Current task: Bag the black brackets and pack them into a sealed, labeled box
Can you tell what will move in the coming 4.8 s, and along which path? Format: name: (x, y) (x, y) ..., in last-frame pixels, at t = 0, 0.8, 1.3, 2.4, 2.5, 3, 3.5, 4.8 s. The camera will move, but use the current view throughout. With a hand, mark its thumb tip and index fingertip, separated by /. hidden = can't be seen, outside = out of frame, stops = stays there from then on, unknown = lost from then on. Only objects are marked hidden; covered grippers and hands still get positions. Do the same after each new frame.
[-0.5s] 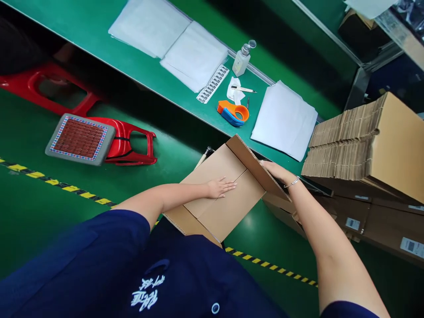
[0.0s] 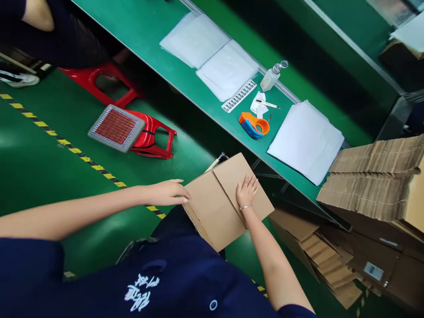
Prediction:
brown cardboard box: (227, 200) (229, 197) (233, 197) (229, 198) (228, 198) (231, 199) (231, 196) (224, 191)
orange and blue tape dispenser: (254, 125) (254, 125) (254, 125) (254, 125) (254, 125) (254, 125) (255, 119) (229, 191)
right hand: (240, 184)/(247, 175) (222, 196)/(231, 182) (222, 194)/(231, 181) (249, 211)/(245, 210) (250, 212)/(247, 212) (265, 212)/(259, 208) (254, 125)/(260, 119) (224, 200)/(233, 182)

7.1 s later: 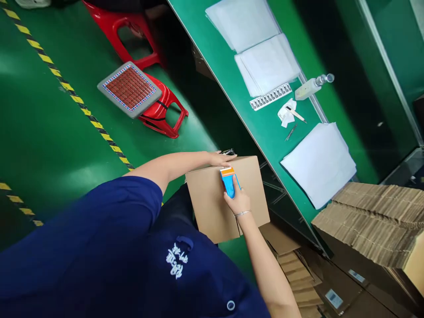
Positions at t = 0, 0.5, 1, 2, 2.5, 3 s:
brown cardboard box: (227, 198) (239, 220) (240, 217) (242, 216) (236, 210) (236, 208)
orange and blue tape dispenser: (229, 182) (238, 229) (242, 244) (242, 254) (235, 231) (231, 257)
left hand: (231, 167)/(236, 157) (243, 191)/(248, 180) (250, 212)/(256, 204) (227, 243)/(233, 243) (234, 236)/(237, 234) (249, 242)/(250, 238)
right hand: (228, 198)/(235, 182) (237, 238)/(243, 220) (239, 257)/(246, 238) (242, 269)/(243, 251) (234, 228)/(235, 225) (226, 266)/(233, 258)

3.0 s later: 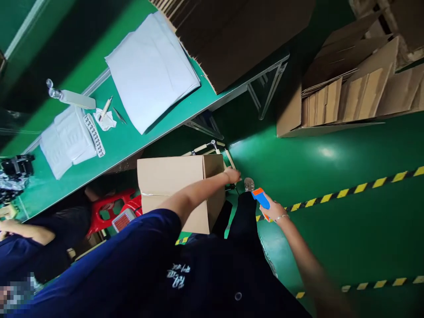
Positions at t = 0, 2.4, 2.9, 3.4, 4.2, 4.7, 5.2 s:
orange and blue tape dispenser: (260, 197) (214, 255) (165, 276) (126, 235) (109, 232) (107, 225) (135, 295)
right hand: (262, 208)/(265, 194) (208, 252)/(215, 247) (150, 290)/(153, 291) (109, 252)/(118, 240) (90, 249)/(102, 230) (86, 239)/(101, 221) outside/(136, 295)

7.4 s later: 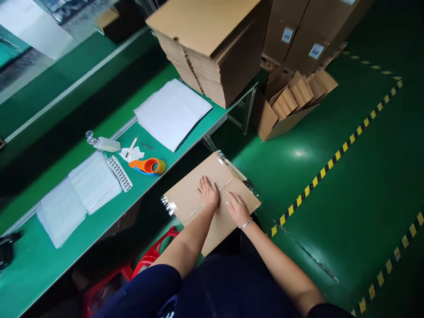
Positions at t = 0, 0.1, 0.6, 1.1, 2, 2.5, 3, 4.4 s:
brown cardboard box: (211, 201) (213, 198) (211, 195) (224, 199) (224, 189) (217, 192) (214, 196) (196, 214)
left hand: (212, 184)/(205, 177) (212, 183)/(205, 177) (212, 184)/(204, 178) (213, 155)/(213, 153) (210, 150)/(211, 151) (202, 204)/(205, 207) (190, 219)/(194, 217) (160, 239)/(162, 233)
right hand: (228, 202)/(224, 191) (222, 193)/(223, 181) (226, 164)/(227, 165) (259, 210)/(256, 205) (230, 161)/(228, 157) (218, 149)/(214, 150) (253, 181)/(248, 180) (178, 204)/(172, 191)

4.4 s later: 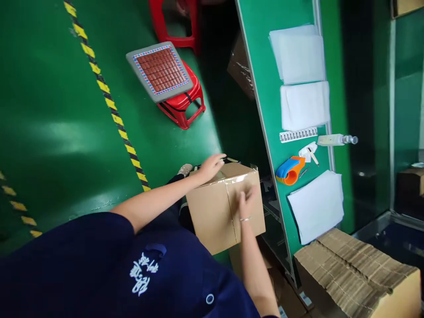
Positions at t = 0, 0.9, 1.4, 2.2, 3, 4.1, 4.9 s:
brown cardboard box: (225, 206) (227, 204) (225, 202) (223, 203) (227, 196) (259, 216) (259, 216)
left hand: (222, 162)/(224, 158) (193, 191)/(193, 181) (192, 190)/(190, 191) (221, 160)/(225, 158) (214, 176)/(219, 172) (262, 262)/(248, 250) unknown
right hand: (243, 191)/(254, 183) (251, 175)/(252, 169) (251, 175)/(253, 172) (251, 178)/(259, 174) (244, 185)/(254, 178) (275, 284)/(271, 248) outside

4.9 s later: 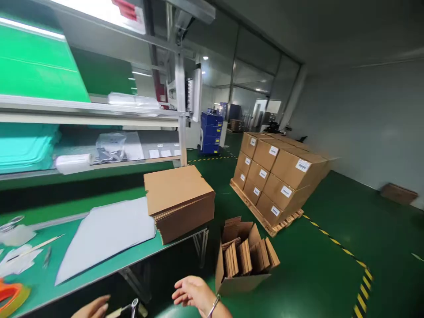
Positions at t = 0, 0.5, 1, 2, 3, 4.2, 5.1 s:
folded strip of white labels: (73, 163) (73, 163) (88, 158) (80, 154) (84, 150) (83, 159) (76, 152)
white barcode label: hidden hidden hidden hidden hidden (107, 165) (135, 189)

